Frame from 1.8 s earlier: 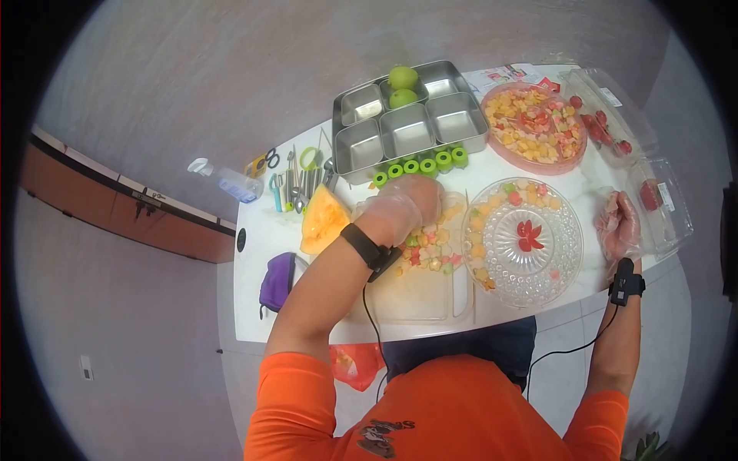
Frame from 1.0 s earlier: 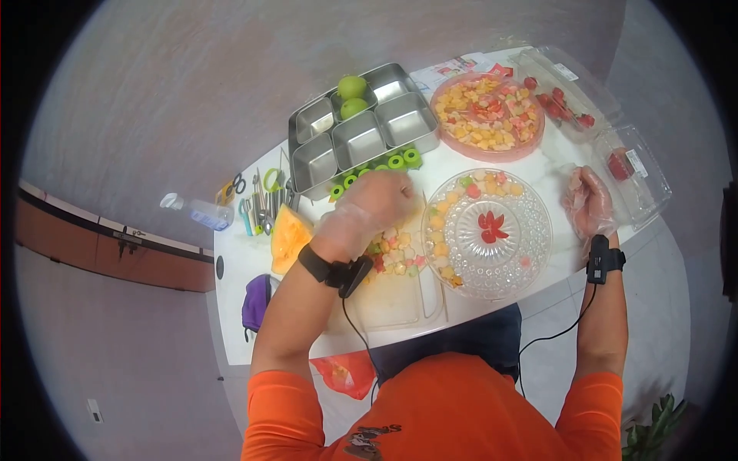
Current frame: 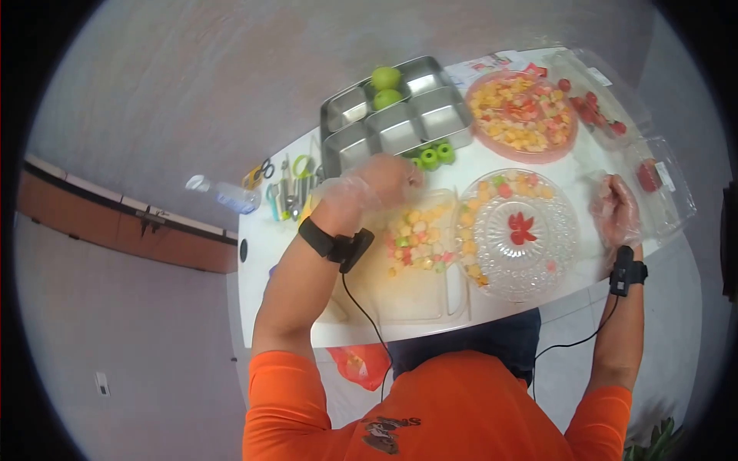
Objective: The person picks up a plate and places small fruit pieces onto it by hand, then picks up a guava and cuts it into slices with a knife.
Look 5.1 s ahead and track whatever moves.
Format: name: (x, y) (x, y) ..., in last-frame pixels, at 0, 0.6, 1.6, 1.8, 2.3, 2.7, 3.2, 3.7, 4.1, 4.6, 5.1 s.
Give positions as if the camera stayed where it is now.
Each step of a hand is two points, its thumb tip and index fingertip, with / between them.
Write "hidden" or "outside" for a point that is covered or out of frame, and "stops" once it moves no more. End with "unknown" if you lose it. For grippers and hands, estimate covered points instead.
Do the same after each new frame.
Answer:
left hand: (406, 196)/(415, 186) (392, 217)/(404, 210) (463, 193)/(479, 174) (460, 193)/(476, 172) (411, 213)/(417, 203) (431, 213)/(435, 205) (435, 209)/(439, 204) (435, 202)/(435, 202) (442, 200)/(438, 202) (461, 198)/(463, 191) (460, 201)/(466, 193)

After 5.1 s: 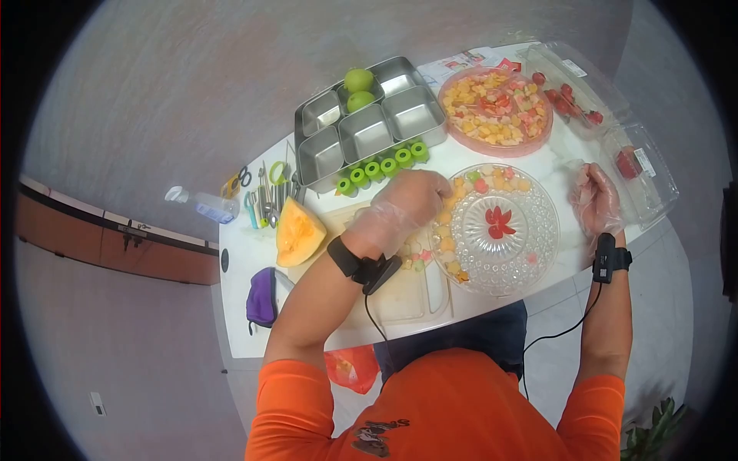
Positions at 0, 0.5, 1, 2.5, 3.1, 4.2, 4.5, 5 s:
left hand: (436, 199)/(441, 191) (430, 217)/(435, 207) (379, 228)/(381, 209) (471, 190)/(464, 187) (429, 187)/(432, 176) (401, 215)/(396, 216) (403, 210)/(397, 210) (434, 193)/(433, 190)

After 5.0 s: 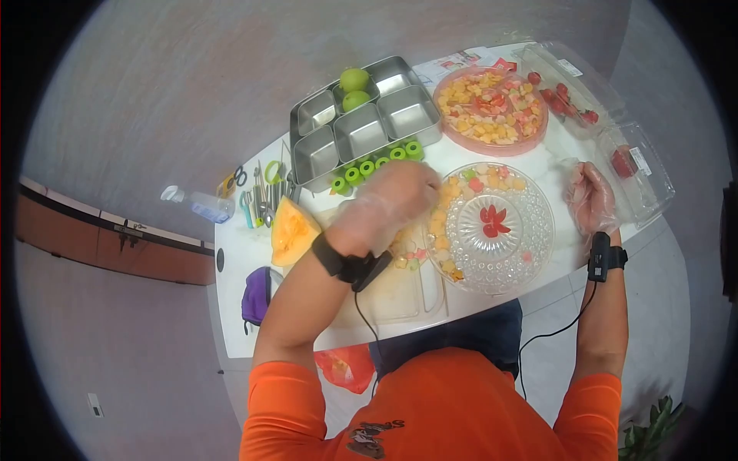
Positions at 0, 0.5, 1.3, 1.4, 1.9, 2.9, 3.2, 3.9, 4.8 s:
left hand: (429, 191)/(428, 188) (450, 195)/(445, 191) (370, 230)/(374, 208) (378, 237)/(386, 216) (390, 246)/(393, 239) (436, 204)/(434, 197) (452, 201)/(450, 196) (452, 206)/(444, 195) (390, 228)/(396, 216)

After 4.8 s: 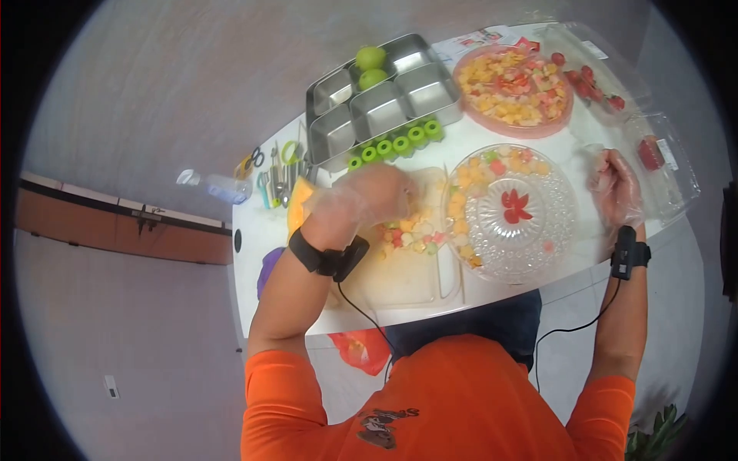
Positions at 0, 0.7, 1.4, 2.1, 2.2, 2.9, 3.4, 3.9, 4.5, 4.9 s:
left hand: (406, 210)/(414, 197) (395, 227)/(397, 221) (400, 227)/(403, 221) (429, 200)/(434, 189) (417, 205)/(423, 192) (368, 255)/(359, 244) (366, 270)/(361, 261) (456, 293)/(456, 271) (431, 291)/(429, 279) (418, 292)/(417, 286)
right hand: (612, 152)/(606, 158) (613, 149)/(607, 157) (535, 180)/(536, 167) (479, 194)/(484, 186) (481, 194)/(484, 187) (426, 201)/(422, 189) (481, 165)/(485, 152) (576, 200)/(578, 198) (536, 192)/(538, 178) (489, 198)/(489, 186)

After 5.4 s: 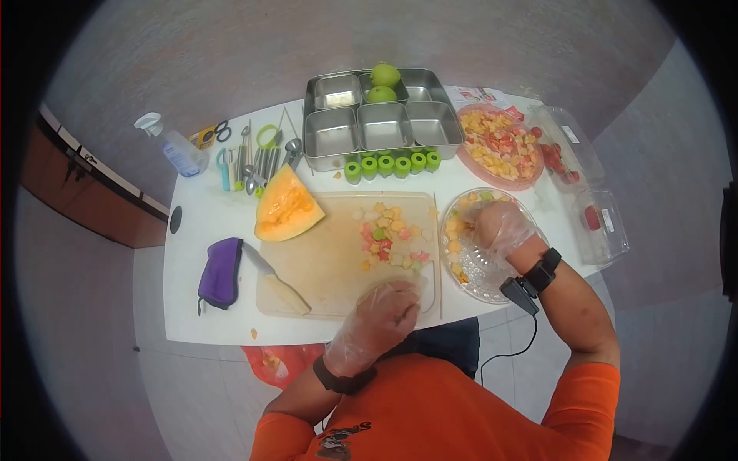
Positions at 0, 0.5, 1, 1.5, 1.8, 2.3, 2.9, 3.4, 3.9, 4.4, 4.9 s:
right hand: (470, 228)/(471, 222) (477, 226)/(482, 228) (473, 228)/(479, 226) (443, 209)/(448, 209) (441, 208)/(446, 206) (440, 214)/(445, 208) (431, 229)/(437, 224) (478, 227)/(482, 222) (470, 237)/(474, 231) (447, 220)/(459, 215) (439, 217)/(445, 210)

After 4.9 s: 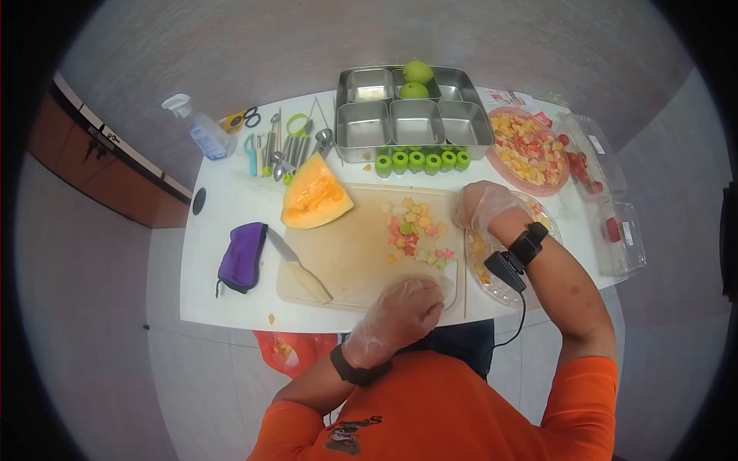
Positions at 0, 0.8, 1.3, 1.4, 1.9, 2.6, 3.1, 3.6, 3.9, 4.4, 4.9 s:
small pale green fruit piece: hidden hidden hidden hidden (441, 262) (441, 262) (441, 262) (436, 255) (433, 250) (426, 242) (455, 283)
left hand: (437, 303)/(438, 299) (437, 302)/(438, 299) (437, 304)/(438, 300) (437, 303)/(438, 299) (438, 304)/(440, 300) (437, 305)/(440, 300) (422, 284)/(423, 264) (439, 265)/(445, 252) (438, 263)/(440, 255) (421, 252)/(428, 238) (445, 288)/(454, 257)
right hand: (466, 216)/(472, 210) (470, 218)/(476, 213) (464, 216)/(472, 210) (460, 217)/(470, 210) (494, 238)/(505, 239) (500, 240)/(509, 246) (578, 260)/(574, 268) (542, 300)/(544, 307) (528, 300)/(531, 306) (492, 301)/(497, 297) (465, 290)/(464, 281)

